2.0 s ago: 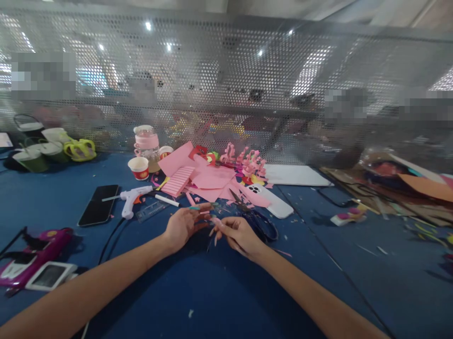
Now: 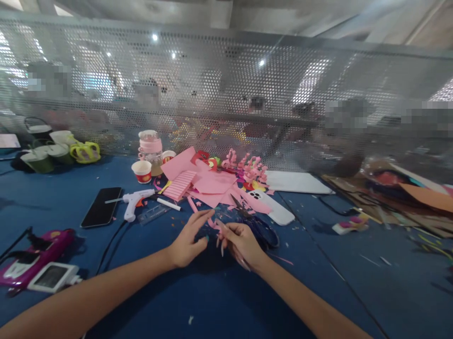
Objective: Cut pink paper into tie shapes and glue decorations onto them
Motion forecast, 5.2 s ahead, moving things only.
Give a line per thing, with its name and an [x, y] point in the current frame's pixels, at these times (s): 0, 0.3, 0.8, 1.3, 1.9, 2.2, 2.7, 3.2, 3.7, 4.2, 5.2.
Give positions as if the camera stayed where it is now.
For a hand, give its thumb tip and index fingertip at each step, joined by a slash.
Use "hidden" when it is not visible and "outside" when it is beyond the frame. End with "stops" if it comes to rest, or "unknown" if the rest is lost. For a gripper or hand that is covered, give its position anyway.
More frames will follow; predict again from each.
narrow pink paper strip: [212, 223] [214, 230] [218, 223] [217, 222] [219, 221] [218, 223] [213, 225] [216, 228] [218, 228] [216, 231] [215, 232]
left hand: [207, 238]/[215, 211] [205, 229]/[214, 217] [214, 234]/[215, 242] [213, 232]/[211, 246] [210, 232]/[210, 245] [214, 234]/[212, 248] [218, 228]/[215, 242] [211, 231]/[223, 232] [220, 243]/[219, 218] [221, 243]/[217, 227] [217, 240]/[219, 224]
right hand: [218, 225]/[220, 238] [217, 228]/[218, 244] [229, 217]/[220, 225] [228, 212]/[213, 220] [236, 210]/[220, 213] [230, 211]/[216, 219] [223, 232]/[206, 232] [212, 235]/[211, 234] [218, 232]/[214, 233] [209, 238]/[208, 230] [214, 225]/[212, 232]

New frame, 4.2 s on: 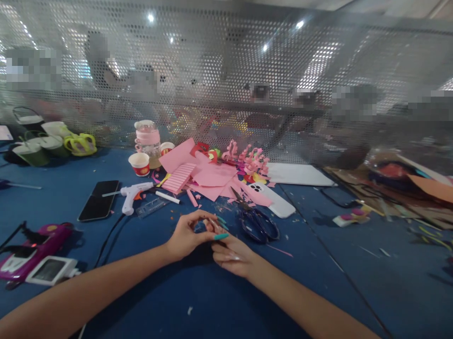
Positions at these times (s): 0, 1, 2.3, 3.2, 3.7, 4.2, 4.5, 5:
left hand: [220, 236]/[216, 220] [215, 233]/[218, 217] [218, 233]/[224, 231] [220, 238]/[226, 231] [218, 236]/[227, 229] [219, 236]/[228, 228] [218, 233]/[223, 221] [219, 231]/[213, 204]
right hand: [208, 231]/[207, 223] [212, 218]/[211, 225] [216, 228]/[213, 231] [216, 228]/[215, 234] [215, 224]/[216, 236] [219, 223]/[214, 235] [219, 214]/[213, 229] [224, 212]/[209, 217]

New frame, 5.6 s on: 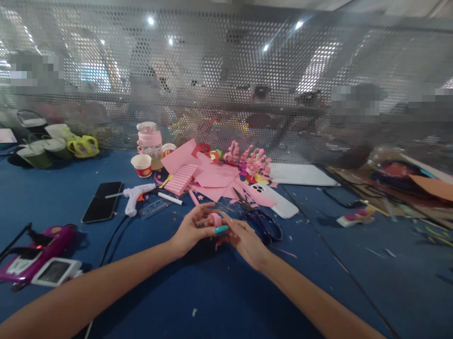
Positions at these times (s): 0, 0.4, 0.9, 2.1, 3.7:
narrow pink paper strip: [214, 219] [211, 225] [202, 214] hidden hidden
tie-shaped pink paper sheet: [217, 175] [217, 175] [217, 175] [217, 175] [213, 158]
left hand: [222, 230]/[215, 206] [223, 233]/[220, 215] [215, 218]/[214, 207] [212, 186]/[215, 168] [195, 162]/[200, 160]
right hand: [226, 218]/[213, 224] [214, 227]/[213, 236] [242, 216]/[232, 220] [238, 208]/[242, 192] [220, 183]/[217, 181]

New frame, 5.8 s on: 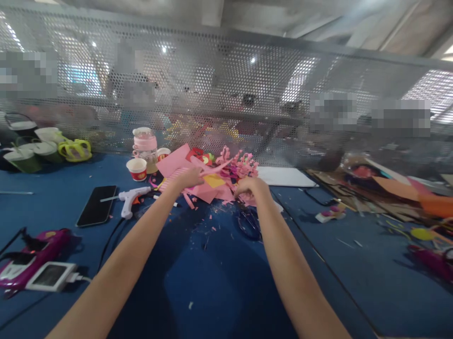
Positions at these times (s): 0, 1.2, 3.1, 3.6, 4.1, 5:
tie-shaped pink paper sheet: hidden [212, 178] [209, 179] [209, 179] [209, 178] [214, 150]
right hand: [234, 198]/[236, 193] [250, 196]/[255, 195] [235, 195]/[242, 195] [239, 199]/[246, 198] [217, 187]/[223, 178] [220, 150]/[216, 153]

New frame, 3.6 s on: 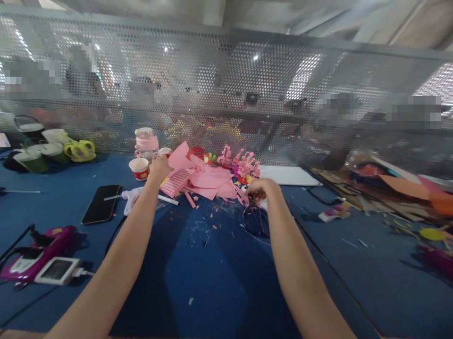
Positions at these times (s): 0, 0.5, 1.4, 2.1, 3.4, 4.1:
tie-shaped pink paper sheet: [210, 178] [210, 178] [214, 150] [214, 149] [208, 160] [200, 221]
left hand: [171, 169]/[164, 159] [170, 163]/[168, 160] [190, 160]/[187, 143] [202, 153]/[200, 152] [187, 159]/[184, 158] unknown
right hand: [240, 198]/[247, 197] [219, 186]/[224, 177] [221, 149]/[217, 152] [246, 148]/[246, 145] [244, 167]/[245, 166] [246, 181]/[249, 177]

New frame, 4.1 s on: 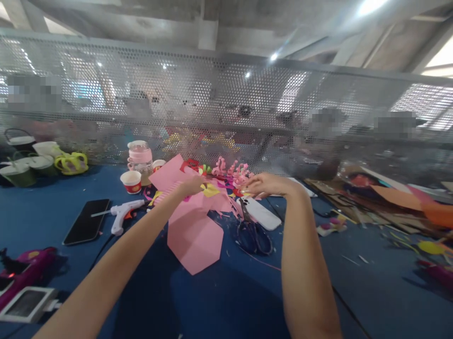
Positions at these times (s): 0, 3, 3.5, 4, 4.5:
red ribbon decoration: [190, 166] [202, 165] [197, 167] [191, 171] [188, 168]
right hand: [241, 195]/[244, 191] [195, 207]/[201, 192] stops

